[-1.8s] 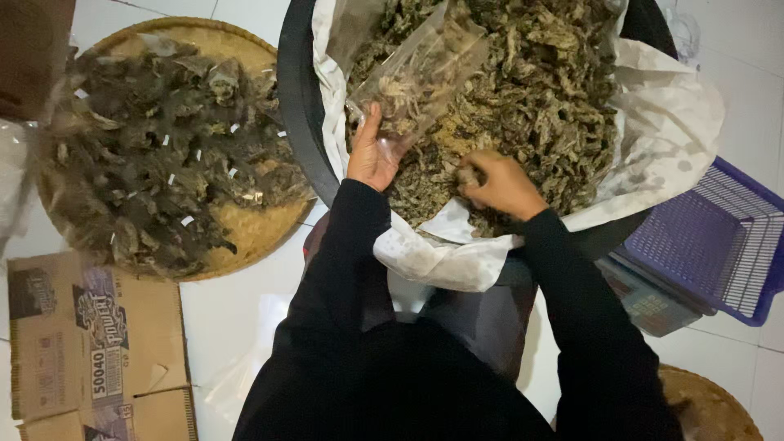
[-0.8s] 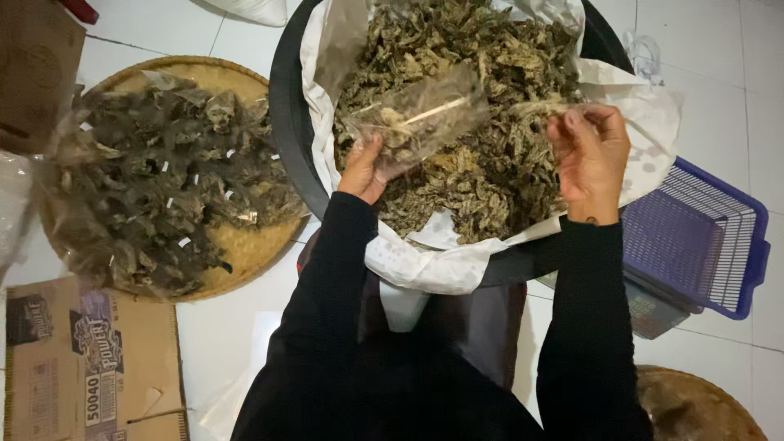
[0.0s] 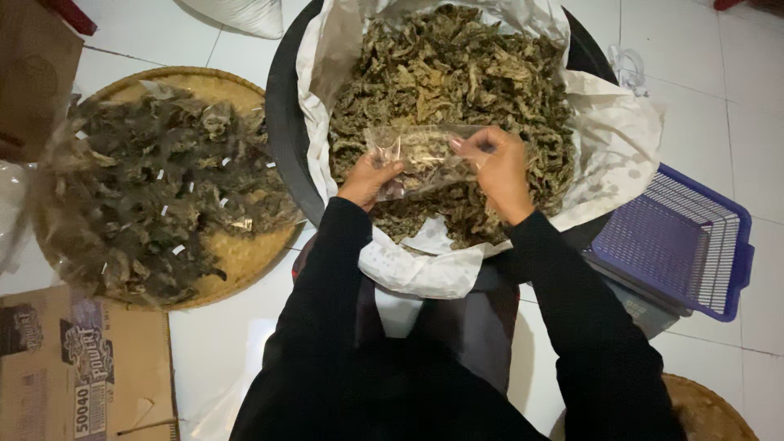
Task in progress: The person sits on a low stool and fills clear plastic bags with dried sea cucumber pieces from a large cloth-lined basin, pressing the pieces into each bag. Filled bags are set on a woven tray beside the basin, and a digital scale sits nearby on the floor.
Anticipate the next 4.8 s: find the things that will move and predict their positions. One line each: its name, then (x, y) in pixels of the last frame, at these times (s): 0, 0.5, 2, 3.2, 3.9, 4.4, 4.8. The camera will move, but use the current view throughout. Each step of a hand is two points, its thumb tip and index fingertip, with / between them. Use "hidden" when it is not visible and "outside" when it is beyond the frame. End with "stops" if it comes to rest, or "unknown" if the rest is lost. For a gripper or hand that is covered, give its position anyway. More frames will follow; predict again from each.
clear plastic bag of dried pieces: (425, 157) (422, 155) (424, 157) (420, 139) (423, 144) (428, 141) (415, 119)
long dried sea cucumber piece: hidden hidden hidden (494, 177) (466, 125) (485, 92) (530, 54)
left hand: (398, 161)/(396, 149) (387, 152)/(392, 149) (395, 158)/(395, 149) (381, 149)/(380, 141) (387, 150)/(388, 142) (385, 145)/(398, 145) (371, 141)/(385, 130)
right hand: (456, 143)/(465, 152) (482, 143)/(468, 137) (461, 150)/(464, 143) (500, 167)/(504, 155) (470, 135)/(468, 121) (458, 114)/(453, 91) (476, 59)/(484, 35)

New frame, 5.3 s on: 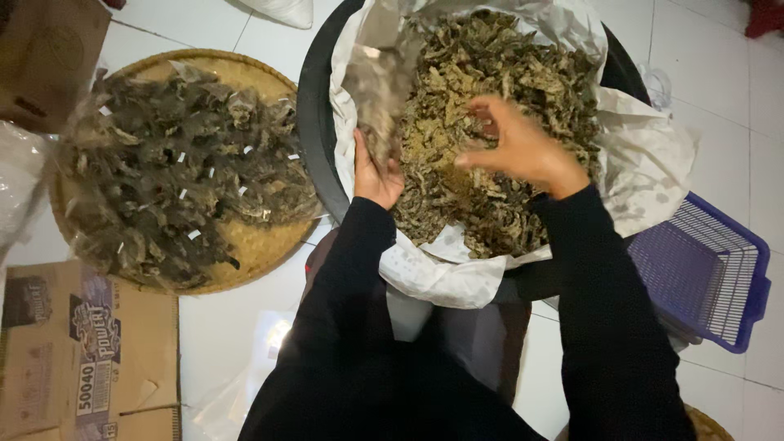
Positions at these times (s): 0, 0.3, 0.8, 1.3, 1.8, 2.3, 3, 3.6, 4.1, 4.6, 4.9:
clear plastic bag of dried pieces: (380, 104) (460, 148) (646, 192) (671, 283) (663, 286) (663, 286) (672, 294) hidden hidden hidden hidden
clear plastic bag with white label: hidden hidden hidden hidden hidden hidden hidden hidden (229, 361) (197, 281) (406, 177)
left hand: (357, 132)/(381, 125) (398, 144)/(406, 145) (391, 136)/(410, 141) (371, 134)/(385, 139) (364, 132)/(376, 138) (362, 135)/(371, 143) (356, 140)/(359, 133) (251, 337)/(204, 333) (258, 326)/(242, 332) (188, 291)/(184, 282) (378, 183)/(372, 174)
right hand: (460, 148)/(471, 100) (496, 118)/(499, 83) (725, 187)/(722, 180) (730, 289)/(728, 291) (714, 332)/(755, 334) (730, 349)/(767, 349) (730, 311)/(725, 311) (745, 434)/(748, 436) outside (757, 400)/(770, 403) (617, 197)/(637, 189)

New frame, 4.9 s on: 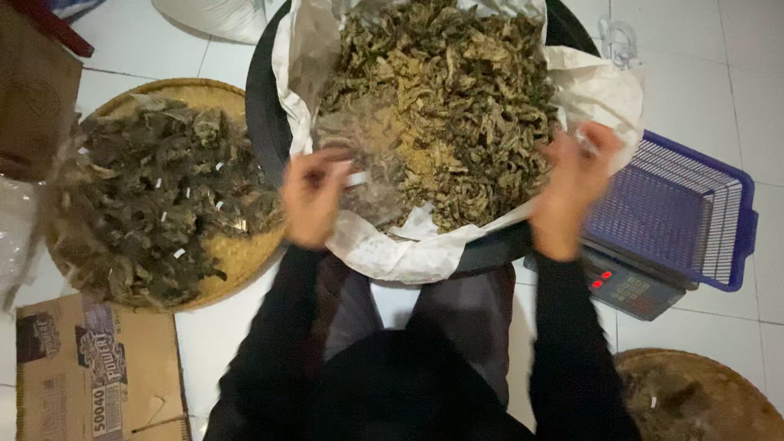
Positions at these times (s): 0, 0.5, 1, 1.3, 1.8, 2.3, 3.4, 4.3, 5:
clear plastic bag with white label: (361, 165) (410, 195) (397, 150) (403, 160) (414, 162) (422, 181) (431, 221) (396, 184) (387, 172)
left hand: (334, 175)/(327, 168) (411, 172)/(416, 168) (400, 165)/(378, 174) (408, 174)/(387, 178) (414, 183)/(398, 179) (413, 180)/(409, 171) (436, 215)/(440, 197) (338, 147)/(364, 128) (362, 155)/(401, 135)
right hand: (572, 151)/(591, 139) (458, 117)/(466, 101) (441, 134)/(440, 124) (429, 165)/(423, 152) (447, 184)/(442, 161) (450, 185)/(446, 166) (449, 224)/(439, 214) (431, 219)/(398, 193) (415, 212)/(394, 188)

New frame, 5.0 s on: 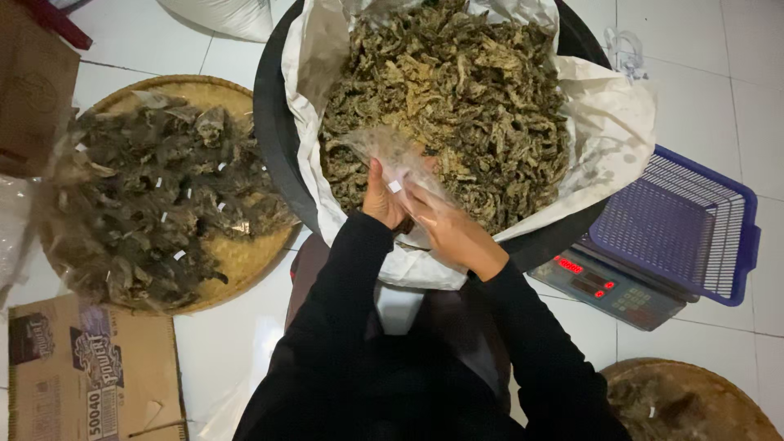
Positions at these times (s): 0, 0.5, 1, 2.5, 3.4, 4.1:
clear plastic bag with white label: (394, 178) (409, 168) (373, 153) (316, 147) stops
left hand: (370, 161)/(408, 140) (401, 166)/(406, 144) (340, 135)/(364, 120) (272, 153)/(310, 134) stops
right hand: (422, 220)/(402, 195) (403, 187)/(396, 163) (410, 183)/(371, 166) (393, 213)/(377, 191) (387, 206)/(374, 190) (355, 228)/(351, 214)

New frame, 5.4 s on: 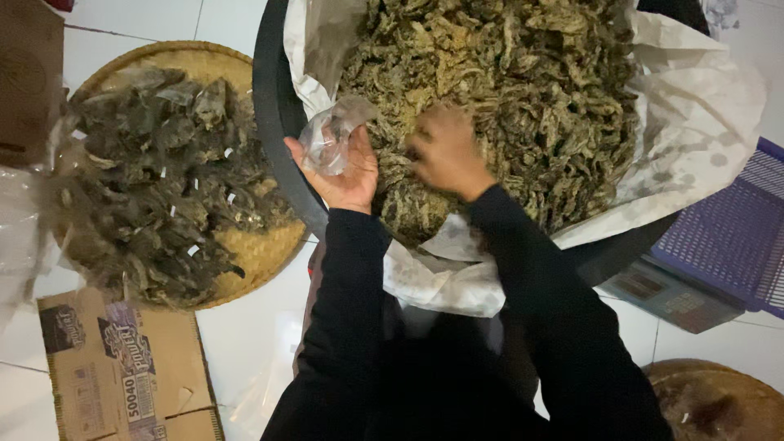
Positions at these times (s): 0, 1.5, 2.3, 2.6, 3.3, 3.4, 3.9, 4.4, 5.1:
clear plastic bag with white label: (334, 134) (380, 147) (372, 143) (372, 149) (371, 149) (370, 146) (372, 139) (382, 139) (385, 140)
pale curled dried sea cucumber piece: hidden (454, 96) (476, 92) (425, 125) (421, 125) stops
left hand: (285, 139)/(324, 119) (328, 120)/(380, 120) (324, 120)/(370, 117) (326, 122)/(382, 119) (321, 124)/(375, 114) (321, 125)/(370, 114) (322, 124)/(366, 114) (326, 125)/(373, 110) (329, 123)/(375, 113)
right hand: (415, 172)/(410, 145) (452, 106)/(457, 78) (464, 97)/(488, 66) (422, 123)/(435, 109) (426, 118)/(432, 110) (431, 114)/(431, 106) (438, 103)/(442, 84) (414, 143)/(421, 99) (411, 126)/(428, 110)

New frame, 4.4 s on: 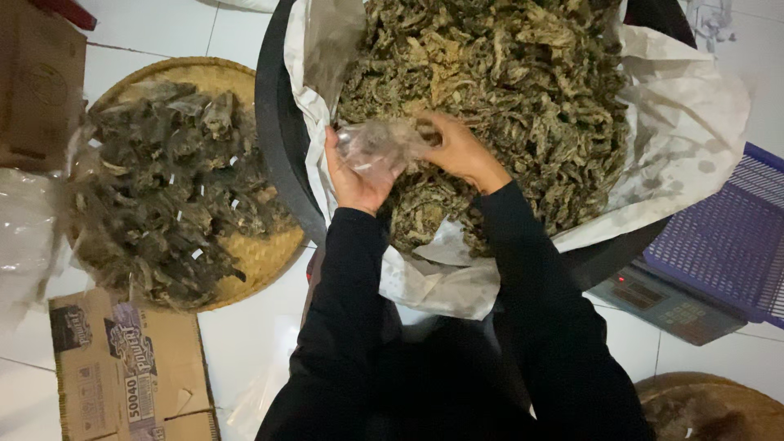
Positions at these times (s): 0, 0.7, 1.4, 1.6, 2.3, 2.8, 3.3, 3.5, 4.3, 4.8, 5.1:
clear plastic bag with white label: (380, 148) (383, 149) (380, 150) (384, 149) (384, 149) (391, 147) (390, 132) (386, 132) (405, 142) (394, 134) (392, 137)
left hand: (326, 134)/(372, 121) (328, 132)/(374, 123) (330, 131)/(373, 124) (334, 132)/(372, 127) (332, 131)/(375, 126) (338, 131)/(378, 122) (332, 130)/(374, 124) (333, 128)/(376, 119) (355, 123)/(368, 108) (314, 141)/(358, 130) (308, 142)/(363, 114)
right hand: (411, 151)/(417, 109) (409, 136)/(425, 120) (413, 153)/(414, 114) (410, 149)/(416, 116) (404, 152)/(422, 115) (421, 135)/(420, 116) (445, 119)/(436, 96) (478, 114)/(484, 90) (455, 146)/(445, 127) (479, 131)/(469, 116) (463, 178)/(443, 155)

